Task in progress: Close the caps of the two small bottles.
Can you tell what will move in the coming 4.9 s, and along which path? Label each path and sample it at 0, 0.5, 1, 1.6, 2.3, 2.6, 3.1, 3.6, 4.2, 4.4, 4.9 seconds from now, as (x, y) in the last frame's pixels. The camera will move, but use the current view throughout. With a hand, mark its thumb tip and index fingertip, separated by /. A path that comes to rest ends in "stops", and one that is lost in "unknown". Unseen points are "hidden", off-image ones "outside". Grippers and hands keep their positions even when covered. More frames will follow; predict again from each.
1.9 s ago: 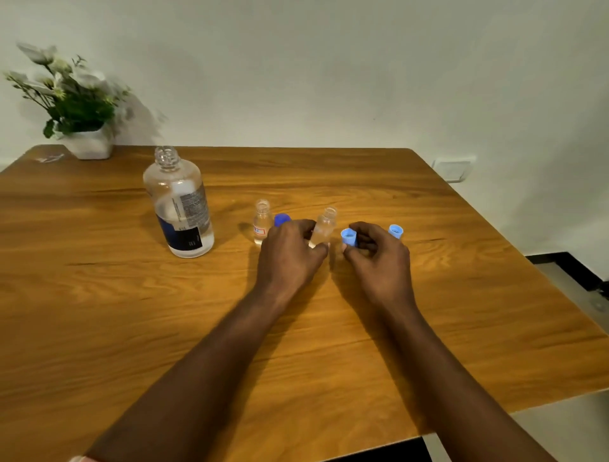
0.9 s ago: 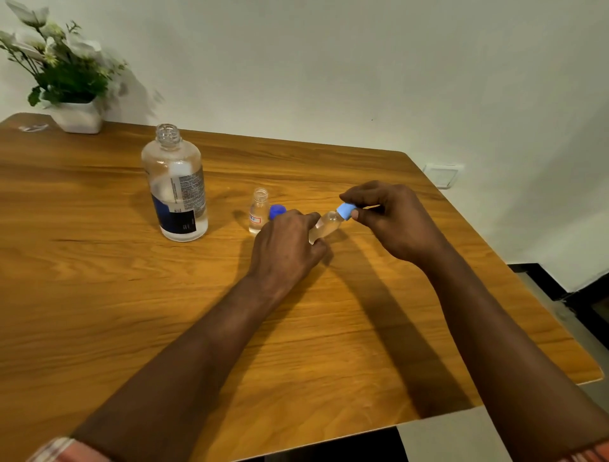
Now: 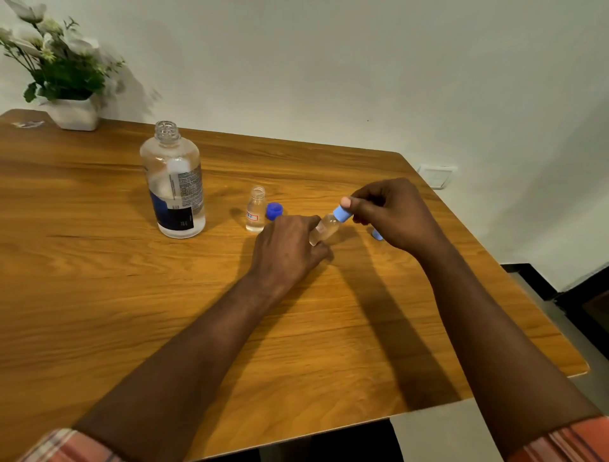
small clear bottle: (325, 228) (328, 227) (327, 228) (326, 226) (327, 206) (325, 200) stops
small clear bottle with red label: (256, 210) (256, 210) (256, 210) (256, 210) (256, 210) (256, 210) (256, 210) (256, 210) (256, 206) (270, 212) (300, 224)
light blue cap: (343, 212) (346, 211) (343, 212) (343, 208) (334, 187) (330, 182) stops
light blue cap: (376, 233) (376, 233) (376, 233) (376, 233) (376, 233) (376, 233) (376, 233) (368, 234) (309, 228) (316, 221) (324, 207)
left hand: (323, 242)/(321, 236) (326, 243)/(326, 233) (326, 239)/(324, 233) (325, 238)/(322, 232) (325, 236)/(314, 220) (325, 233)/(318, 214) (270, 223)/(254, 210) (260, 222)/(233, 205) (268, 217)/(254, 208) (275, 223)/(268, 218) (302, 236)/(298, 225)
right hand: (342, 198)/(344, 203) (358, 191)/(353, 187) (347, 215)/(341, 199) (342, 210)/(340, 194) (318, 204)/(325, 202) (314, 206)/(332, 198) (384, 235)/(406, 224) (363, 235)/(369, 229) (303, 231)/(310, 221) (313, 229)/(315, 211) (327, 219)/(321, 192)

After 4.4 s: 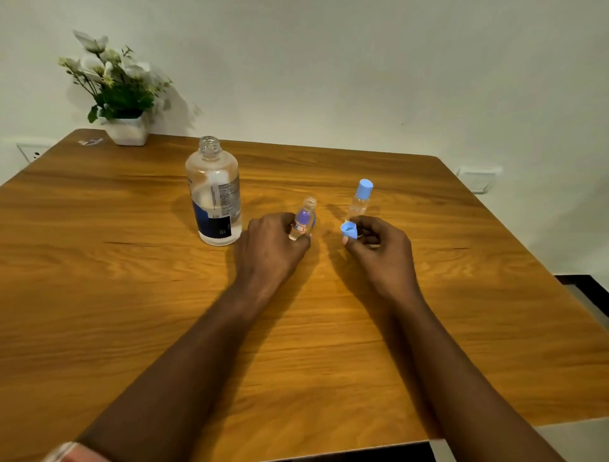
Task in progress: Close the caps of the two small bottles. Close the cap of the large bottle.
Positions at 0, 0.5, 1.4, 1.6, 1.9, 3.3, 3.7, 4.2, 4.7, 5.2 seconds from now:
small clear bottle with red label: (304, 220) (334, 233) (334, 237) (334, 238) (335, 236) (386, 221) stops
light blue cap: (349, 230) (358, 215) (347, 222) (349, 220) (349, 219) (397, 198) (393, 197) stops
dark blue cap: (305, 217) (305, 217) (305, 217) (305, 217) (305, 217) (305, 217) (305, 217) (305, 218) (280, 200) (221, 132)
left hand: (308, 231)/(301, 226) (336, 245)/(331, 233) (334, 248)/(327, 242) (333, 251)/(327, 243) (334, 249)/(329, 241) (336, 241)/(324, 218) (317, 230)/(309, 225) (214, 225)/(212, 229) (233, 228)/(180, 193) (230, 227)/(195, 199)
right hand: (347, 238)/(349, 219) (362, 228)/(355, 200) (344, 212)/(348, 210) (353, 220)/(346, 198) (351, 211)/(349, 200) (381, 216)/(381, 218) (380, 231)/(383, 237) (297, 220)/(313, 209) (274, 205)/(284, 199) (231, 136)/(201, 117)

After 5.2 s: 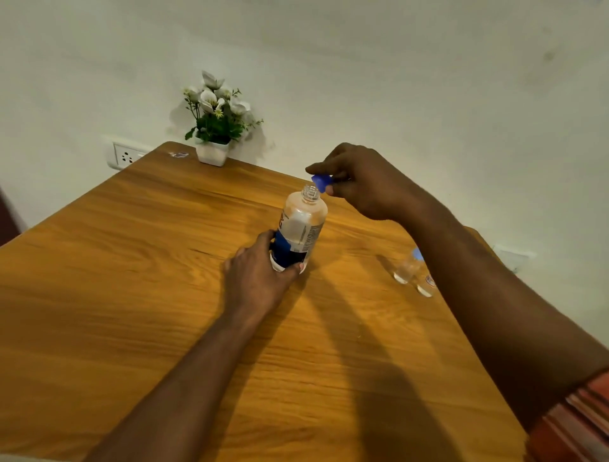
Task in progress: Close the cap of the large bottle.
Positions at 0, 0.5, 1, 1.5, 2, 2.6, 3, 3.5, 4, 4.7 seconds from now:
dark blue cap: (322, 181) (311, 185) (314, 187) (312, 191) (316, 186) (315, 191) (315, 186) (315, 193) (316, 186) (316, 186)
left hand: (300, 260)/(274, 228) (301, 259)/(277, 228) (301, 259)/(277, 230) (301, 260)/(277, 229) (303, 260)/(278, 230) (301, 260)/(279, 230) (302, 259)/(280, 231) (302, 259)/(278, 229) (302, 261)/(279, 230) (329, 298)/(320, 277)
right hand: (330, 187)/(308, 166) (307, 189)/(310, 181) (321, 191)/(300, 175) (283, 179)/(332, 187) (329, 183)/(308, 171) (292, 183)/(332, 190) (315, 175)/(310, 162) (304, 185)/(325, 185) (286, 151)/(330, 173) (391, 286)/(384, 292)

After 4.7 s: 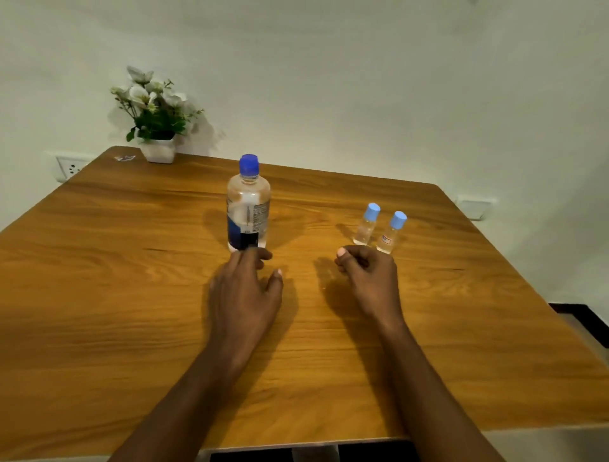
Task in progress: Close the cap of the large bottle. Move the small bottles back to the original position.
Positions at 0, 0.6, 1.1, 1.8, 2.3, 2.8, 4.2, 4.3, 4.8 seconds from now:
small clear bottle: (364, 231) (364, 231) (364, 231) (364, 231) (364, 231) (364, 231) (400, 227) (412, 221) (407, 181)
small clear bottle with red label: (388, 239) (388, 240) (423, 246) (432, 189) (421, 178) stops
light blue cap: (372, 211) (372, 211) (372, 211) (372, 211) (372, 211) (372, 211) (409, 207) (421, 202) (405, 168)
light blue cap: (398, 220) (399, 220) (437, 229) (442, 175) (428, 166) stops
left hand: (281, 270)/(270, 253) (372, 271)/(365, 254) (411, 273)/(405, 249) (420, 204)/(413, 190) (414, 187)/(405, 179) (419, 191)/(411, 185) (394, 238)/(377, 223) (403, 233)/(388, 218) (398, 193)/(388, 185)
right hand: (341, 249)/(335, 256) (378, 248)/(399, 232) (410, 253)/(424, 242) (425, 191)/(432, 186) (413, 182)/(424, 176) (427, 192)/(434, 185) (391, 238)/(397, 224) (403, 230)/(411, 218) (410, 184)/(414, 182)

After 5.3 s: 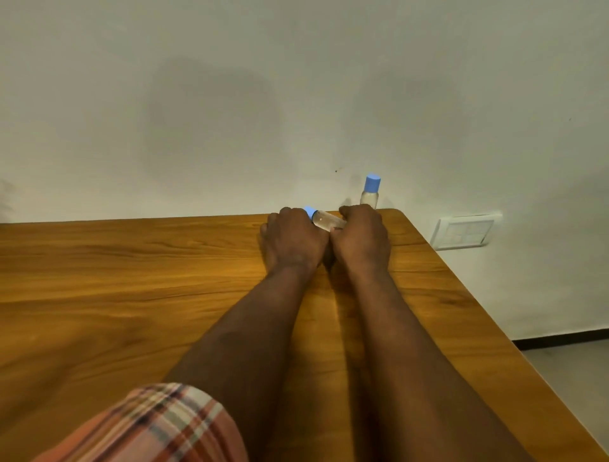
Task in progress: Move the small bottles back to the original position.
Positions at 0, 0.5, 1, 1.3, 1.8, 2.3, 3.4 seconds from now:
small clear bottle: (328, 222) (339, 207) stops
light blue cap: (309, 211) (336, 186) stops
left hand: (312, 222)/(309, 233) (316, 222)/(310, 235) (325, 214)/(307, 216) (326, 226)/(306, 219) (243, 335)/(244, 307) outside outside
right hand: (339, 223)/(341, 213) (341, 219)/(346, 213) (331, 213)/(347, 210) (340, 227)/(346, 227) (260, 330)/(277, 318) outside outside

